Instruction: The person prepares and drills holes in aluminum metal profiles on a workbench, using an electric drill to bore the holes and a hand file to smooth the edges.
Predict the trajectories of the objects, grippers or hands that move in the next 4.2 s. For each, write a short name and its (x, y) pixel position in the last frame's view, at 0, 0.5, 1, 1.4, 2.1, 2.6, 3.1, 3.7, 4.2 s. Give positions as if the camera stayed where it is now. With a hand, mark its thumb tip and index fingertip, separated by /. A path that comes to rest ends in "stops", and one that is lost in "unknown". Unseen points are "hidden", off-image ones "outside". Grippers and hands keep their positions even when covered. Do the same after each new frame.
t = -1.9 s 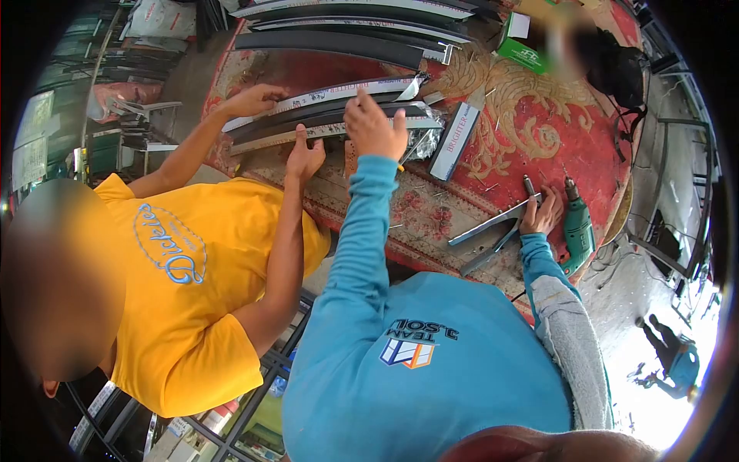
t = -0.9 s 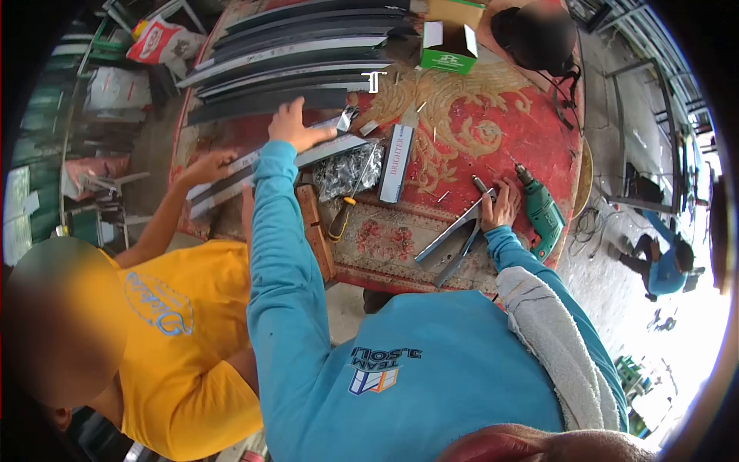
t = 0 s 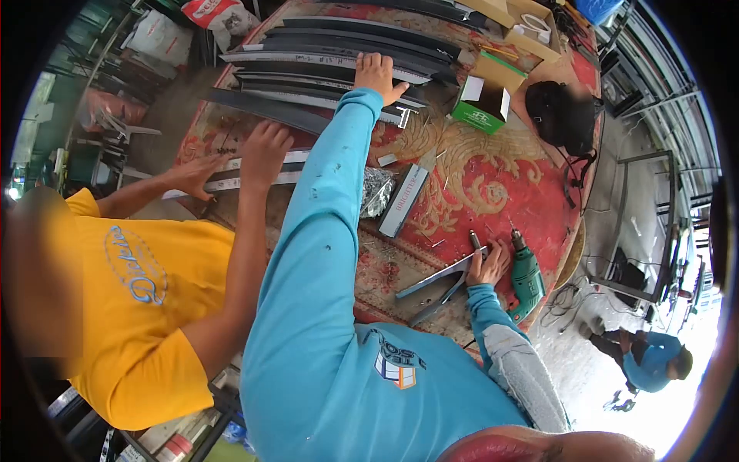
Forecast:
dark aluminum profile with white label film: (323, 60) (322, 59) (321, 59) (329, 58) (267, 120) (269, 129) (281, 137) stops
left hand: (404, 83)/(386, 62) (385, 77)/(371, 58) (399, 79)/(386, 64) (413, 82)/(397, 67) (347, 131)/(327, 122) (343, 130)/(330, 120) (429, 343)/(425, 325) outside outside
right hand: (478, 249)/(492, 240) (478, 252)/(491, 242) (477, 250)/(490, 242) (477, 250)/(491, 241) (478, 251)/(491, 242) (478, 251)/(493, 241) (477, 251)/(493, 244) (494, 397)/(492, 392) (477, 399)/(474, 396)

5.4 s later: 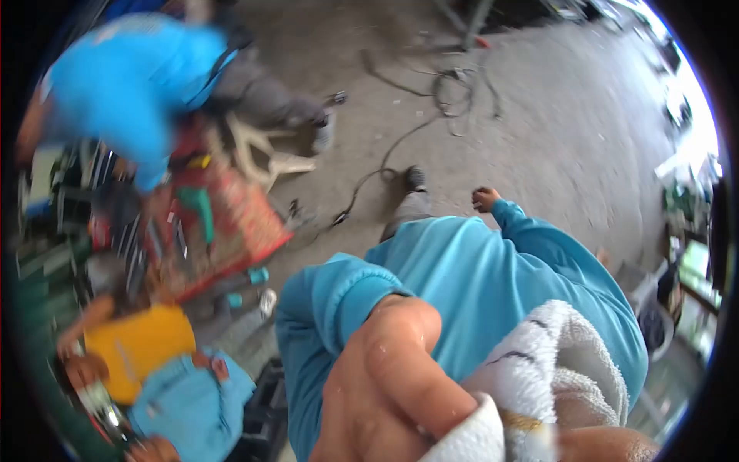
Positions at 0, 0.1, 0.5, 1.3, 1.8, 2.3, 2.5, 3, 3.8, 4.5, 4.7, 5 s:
left hand: outside (480, 449)/(542, 459) unknown
right hand: (474, 200)/(471, 198) (484, 177)/(482, 176) (494, 83)/(490, 84) (401, 0)/(403, 4) outside outside outside outside outside outside outside outside

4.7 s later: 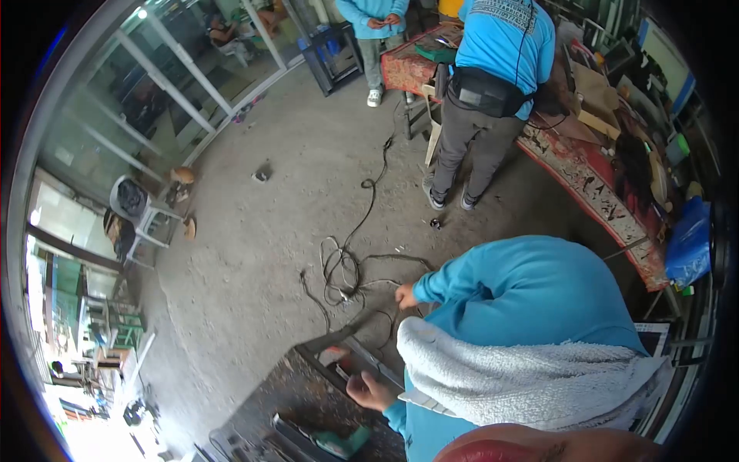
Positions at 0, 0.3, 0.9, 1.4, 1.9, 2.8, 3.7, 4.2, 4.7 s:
left hand: (363, 375)/(355, 378) (297, 222)/(293, 217) outside outside outside (381, 13)/(383, 14) (414, 16)/(415, 17) stops
right hand: (399, 311)/(397, 305) (400, 126)/(395, 121) (310, 1)/(303, 1) outside outside (467, 26)/(472, 29) (511, 35)/(514, 38) (522, 41)/(528, 43) (522, 41)/(531, 47)

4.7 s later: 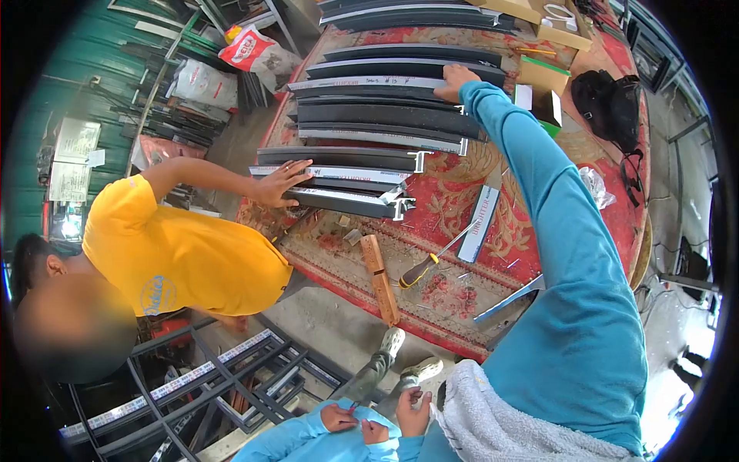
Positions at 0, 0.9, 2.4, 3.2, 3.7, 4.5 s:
dark aluminum profile with white label film: (372, 85) (370, 168) (375, 229) (378, 226) (372, 220) (360, 220)
left hand: (430, 394)/(418, 389) (436, 310)/(432, 303) (420, 304)/(410, 287) (416, 299)/(393, 254) (352, 268)/(322, 235) (270, 267)/(256, 266)
right hand: (438, 90)/(447, 73) (481, 233)/(481, 208) (494, 298)/(502, 281) (466, 282)/(470, 265) (460, 278)/(466, 268) (450, 271)/(453, 257)

